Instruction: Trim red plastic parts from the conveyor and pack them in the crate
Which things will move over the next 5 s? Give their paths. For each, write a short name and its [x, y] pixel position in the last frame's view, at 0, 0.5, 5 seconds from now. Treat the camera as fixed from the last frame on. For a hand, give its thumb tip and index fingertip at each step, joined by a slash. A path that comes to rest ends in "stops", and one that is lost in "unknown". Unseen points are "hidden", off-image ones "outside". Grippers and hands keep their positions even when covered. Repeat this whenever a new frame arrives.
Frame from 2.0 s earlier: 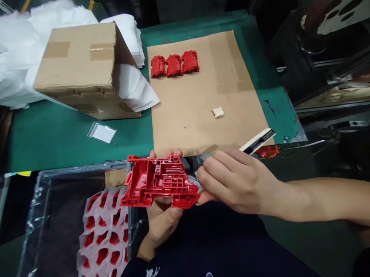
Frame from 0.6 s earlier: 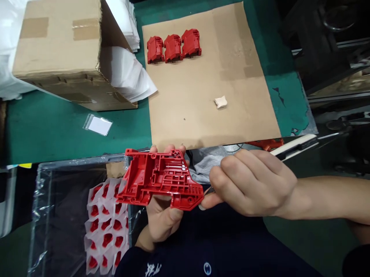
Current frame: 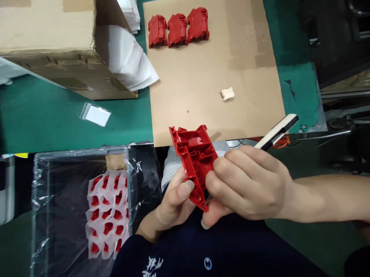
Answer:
cream and black utility knife: [263, 146] [265, 145] [256, 160]
left hand: [163, 183]/[184, 166] [179, 175]/[202, 166] unknown
right hand: [199, 221]/[209, 179] [199, 189]/[208, 174] [194, 207]/[206, 182]

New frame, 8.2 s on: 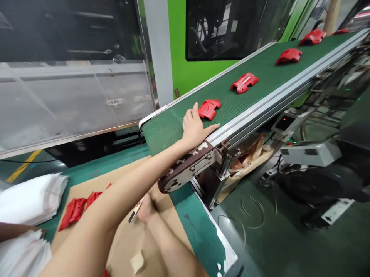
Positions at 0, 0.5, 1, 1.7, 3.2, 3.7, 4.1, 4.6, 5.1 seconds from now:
red plastic housing half: [209, 109] [193, 116] outside hidden hidden hidden hidden hidden hidden
left hand: [211, 127]/[194, 108] [196, 126]/[182, 113] unknown

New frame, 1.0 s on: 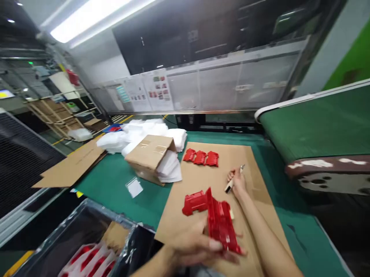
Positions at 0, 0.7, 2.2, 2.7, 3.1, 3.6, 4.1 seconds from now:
red plastic housing half: [221, 223] [173, 256] [170, 271] [172, 269] [174, 267] [175, 265] [179, 248]
cream and black utility knife: hidden [197, 239] [209, 242] [203, 252] [212, 245] [188, 228] [194, 209]
left hand: [223, 249]/[236, 219] [170, 227]/[193, 252] [167, 244]/[191, 262] unknown

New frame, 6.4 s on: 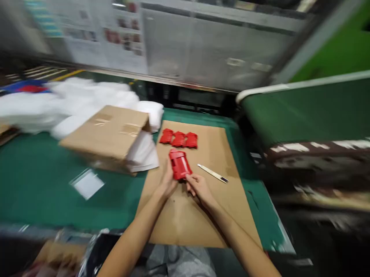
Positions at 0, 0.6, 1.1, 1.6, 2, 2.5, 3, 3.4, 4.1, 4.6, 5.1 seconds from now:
red plastic housing half: [180, 165] [179, 162] [180, 165] [180, 168] [175, 177] [175, 179] [174, 178] [176, 178] [177, 190] stops
red plastic housing half: hidden hidden hidden [174, 168] [169, 173] [169, 175] [168, 173] [170, 174] [172, 182] stops
left hand: [169, 154]/[184, 157] [164, 154]/[179, 156] [169, 153]/[186, 155] [164, 151]/[177, 155] [163, 154]/[170, 164] [167, 156]/[172, 167] [165, 155]/[171, 165] [167, 155]/[169, 157] [172, 159]/[171, 162] [171, 159]/[171, 162] [161, 153]/[167, 147]
right hand: [186, 173]/[187, 183] [191, 168]/[187, 181] [192, 175]/[182, 180] [181, 180]/[179, 177] [174, 192]/[175, 174] [174, 192]/[174, 174] [172, 194]/[174, 172] [173, 193]/[175, 172] [172, 195]/[171, 177] stops

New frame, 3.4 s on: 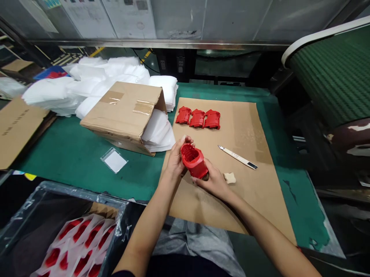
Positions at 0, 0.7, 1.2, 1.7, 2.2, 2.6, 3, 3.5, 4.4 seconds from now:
red plastic housing half: [196, 163] [197, 175] stops
red plastic housing half: [189, 158] [192, 167] stops
left hand: [186, 138]/[188, 140] [192, 143]/[191, 147] [190, 143]/[190, 147] [179, 136]/[185, 129] [166, 132]/[182, 124] [173, 134]/[180, 124] [193, 147]/[180, 125] stops

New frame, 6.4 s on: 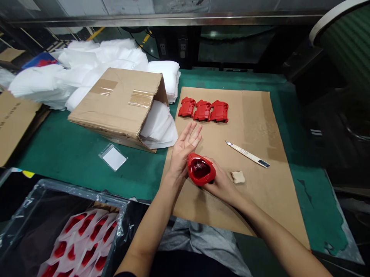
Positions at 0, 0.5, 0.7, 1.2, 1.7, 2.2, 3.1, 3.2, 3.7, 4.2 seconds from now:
red plastic housing half: [202, 174] [203, 174] [203, 174] [202, 173] [202, 174] [208, 169] [212, 198] [215, 203] [210, 191] [210, 188]
red plastic housing half: [198, 164] [198, 164] [198, 164] [198, 164] [198, 164] [200, 164] [207, 205] [211, 210] [207, 198] [206, 196]
small beige wiping pad: [238, 177] [238, 177] [238, 177] [238, 177] [238, 177] [238, 177] [238, 177] [238, 177] [229, 182] [220, 186]
left hand: [199, 142]/[194, 122] [199, 143]/[193, 121] [199, 143]/[192, 121] [198, 143]/[192, 123] [198, 142]/[193, 123] [187, 145]/[183, 121] [209, 169]/[211, 169] [209, 175]/[212, 179] [201, 168]/[205, 174] [196, 165]/[204, 172]
right hand: [197, 179]/[197, 160] [198, 180]/[197, 160] [197, 179]/[197, 159] [197, 180]/[197, 160] [197, 179]/[196, 159] [200, 185]/[203, 156] [258, 187]/[246, 180] [263, 183]/[252, 175] [222, 177]/[219, 181] [220, 180]/[217, 182]

